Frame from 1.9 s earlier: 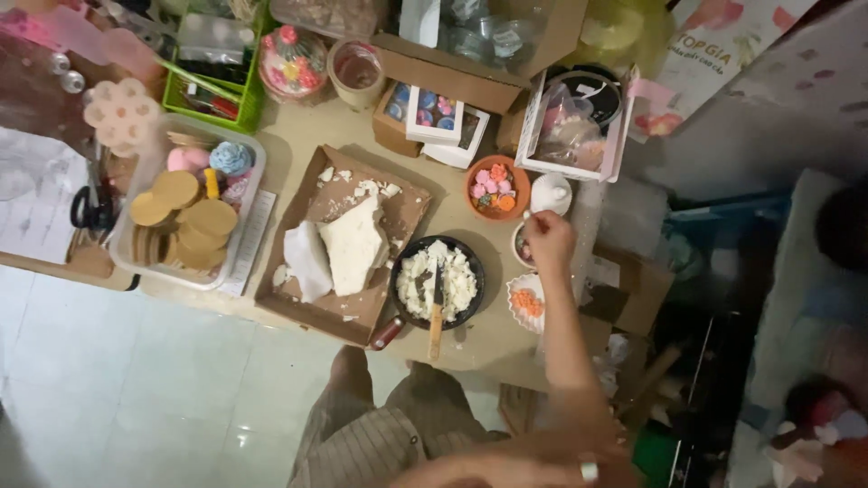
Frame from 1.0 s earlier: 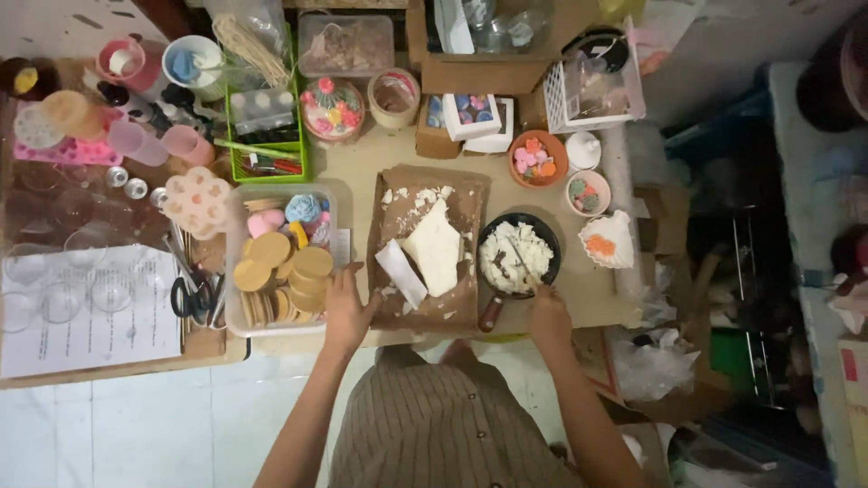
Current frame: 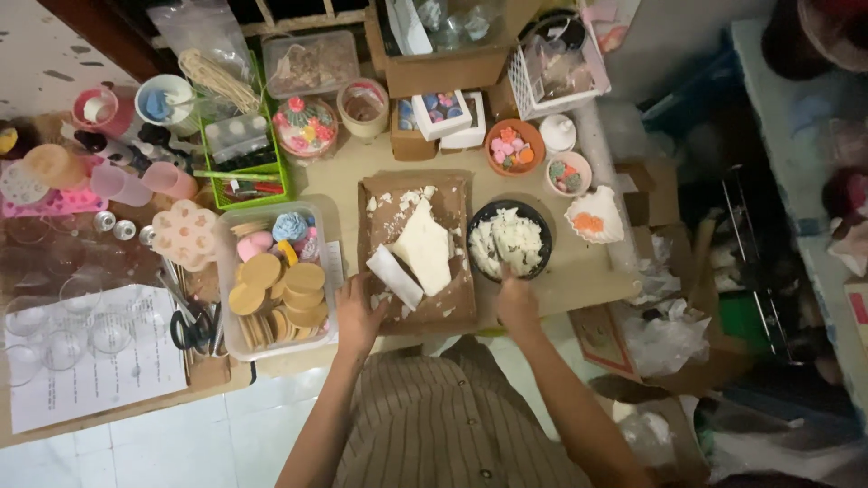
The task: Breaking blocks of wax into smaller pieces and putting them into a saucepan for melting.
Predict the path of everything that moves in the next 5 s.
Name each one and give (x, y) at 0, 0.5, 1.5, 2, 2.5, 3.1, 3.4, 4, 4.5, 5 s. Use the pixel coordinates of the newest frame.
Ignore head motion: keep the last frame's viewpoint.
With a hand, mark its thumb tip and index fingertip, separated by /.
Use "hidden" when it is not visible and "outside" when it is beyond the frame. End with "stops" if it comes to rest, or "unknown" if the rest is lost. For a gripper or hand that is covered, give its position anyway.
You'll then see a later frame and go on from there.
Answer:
wooden-handled knife: (500, 260) (506, 255) (495, 288) (469, 268) (469, 266) (470, 283) (483, 296) (483, 284) (501, 277) (544, 291)
handful of wax crumbs: hidden hidden hidden hidden hidden (463, 253) (463, 253) (459, 237) (466, 228) (491, 238)
left hand: (384, 301)/(369, 273) (382, 301)/(365, 276) (384, 301)/(366, 273) (391, 293)/(374, 268) (391, 295)/(380, 278) (383, 299)/(370, 288) (411, 295)/(408, 278) (462, 280)/(463, 245) (471, 274)/(470, 235) (492, 265)/(493, 264)
right hand: (503, 289)/(509, 260) (512, 293)/(514, 262) (516, 312)/(514, 290) (483, 281)/(479, 267) (470, 297)/(474, 303) (470, 313)/(474, 288) (480, 321)/(482, 299) (481, 319)/(480, 290) (495, 326)/(494, 286) (543, 320)/(546, 304)

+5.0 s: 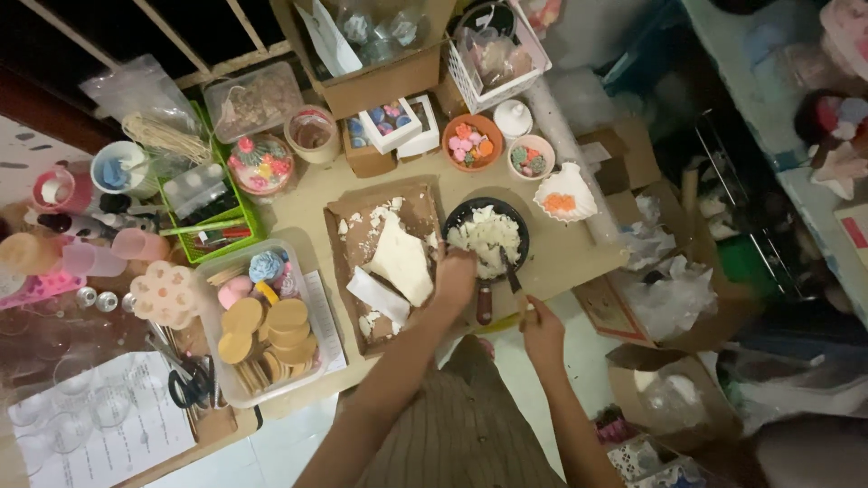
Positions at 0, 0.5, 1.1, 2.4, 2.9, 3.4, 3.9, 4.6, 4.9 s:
wooden-handled knife: (517, 286) (538, 306) (536, 327) (485, 327) (451, 319) (414, 300) (427, 302) (425, 298) (430, 281)
large cream wax block: (400, 259) (400, 259) (400, 259) (400, 259) (400, 259) (375, 244) (371, 237) stops
small white wax slab: (377, 296) (377, 296) (377, 296) (377, 296) (377, 296) (377, 296) (377, 296) (387, 305) (397, 306)
left hand: (469, 268)/(471, 266) (474, 251)/(471, 235) (444, 244)/(464, 243) (335, 321)/(346, 322) (374, 346)/(363, 359) (367, 356)/(369, 360) (367, 352)/(368, 355) (372, 309)/(356, 308) (379, 316)/(367, 315)
right hand: (529, 312)/(530, 295) (554, 334)/(552, 323) (546, 363)/(546, 336) (494, 335)/(492, 316) (459, 324)/(458, 318) (419, 302)/(418, 301) (442, 322)/(435, 307) (452, 316)/(441, 298) (446, 283)/(444, 274)

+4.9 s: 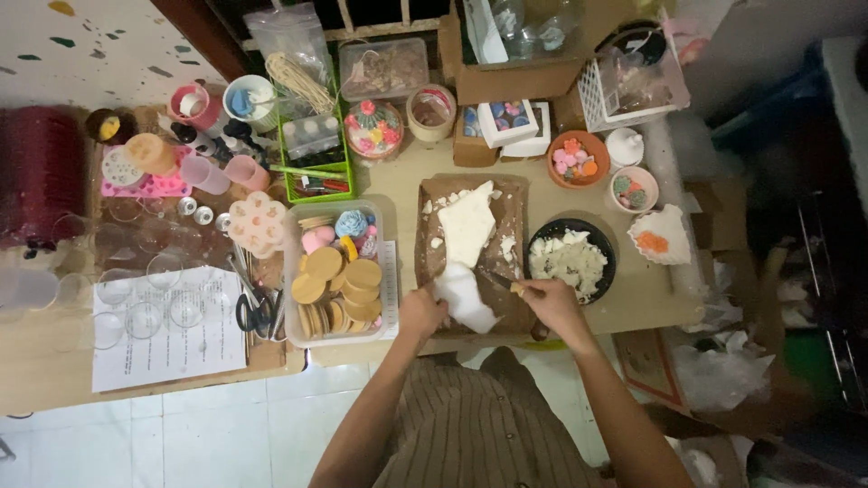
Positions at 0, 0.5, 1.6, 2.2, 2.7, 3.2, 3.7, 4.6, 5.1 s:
wooden-handled knife: (507, 283) (472, 267) (528, 320) (514, 295) (502, 270) (503, 305) (510, 312) (501, 314) (503, 317)
small white wax slab: (464, 297) (477, 304) (475, 298) (467, 283) (464, 281) stops
left hand: (444, 301)/(431, 296) (459, 331)/(448, 326) (460, 322)/(442, 283) (452, 302)/(431, 268) (443, 300)/(428, 263) (446, 297)/(427, 271) (439, 296)/(427, 273) (444, 299)/(425, 274) (445, 301)/(424, 276)
right hand: (523, 290)/(522, 281) (487, 275)/(486, 269) (535, 332)/(536, 330) (529, 305)/(529, 305) (508, 275)/(514, 276) (512, 322)/(510, 316) (521, 351)/(522, 314) (504, 359)/(508, 319) (508, 354)/(511, 315)

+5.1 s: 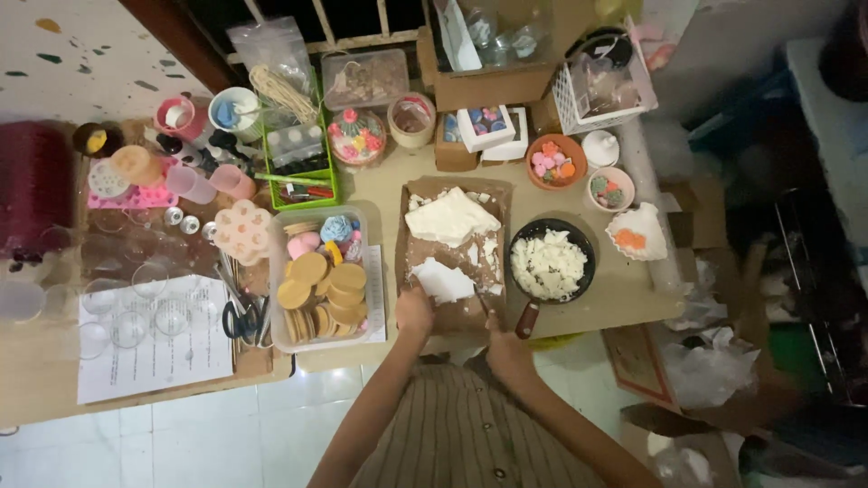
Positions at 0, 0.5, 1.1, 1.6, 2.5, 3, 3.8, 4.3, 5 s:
wooden-handled knife: (487, 310) (484, 302) (477, 281) (474, 302) (505, 308) (492, 315) (487, 291) (480, 275) (482, 299)
right hand: (493, 346)/(495, 308) (502, 326)/(500, 313) (494, 285)/(495, 284) (484, 325)/(485, 325) (520, 334)/(513, 302) (499, 350)/(501, 312) (505, 307)/(501, 304) (510, 279)/(506, 283) (498, 321)/(484, 294)

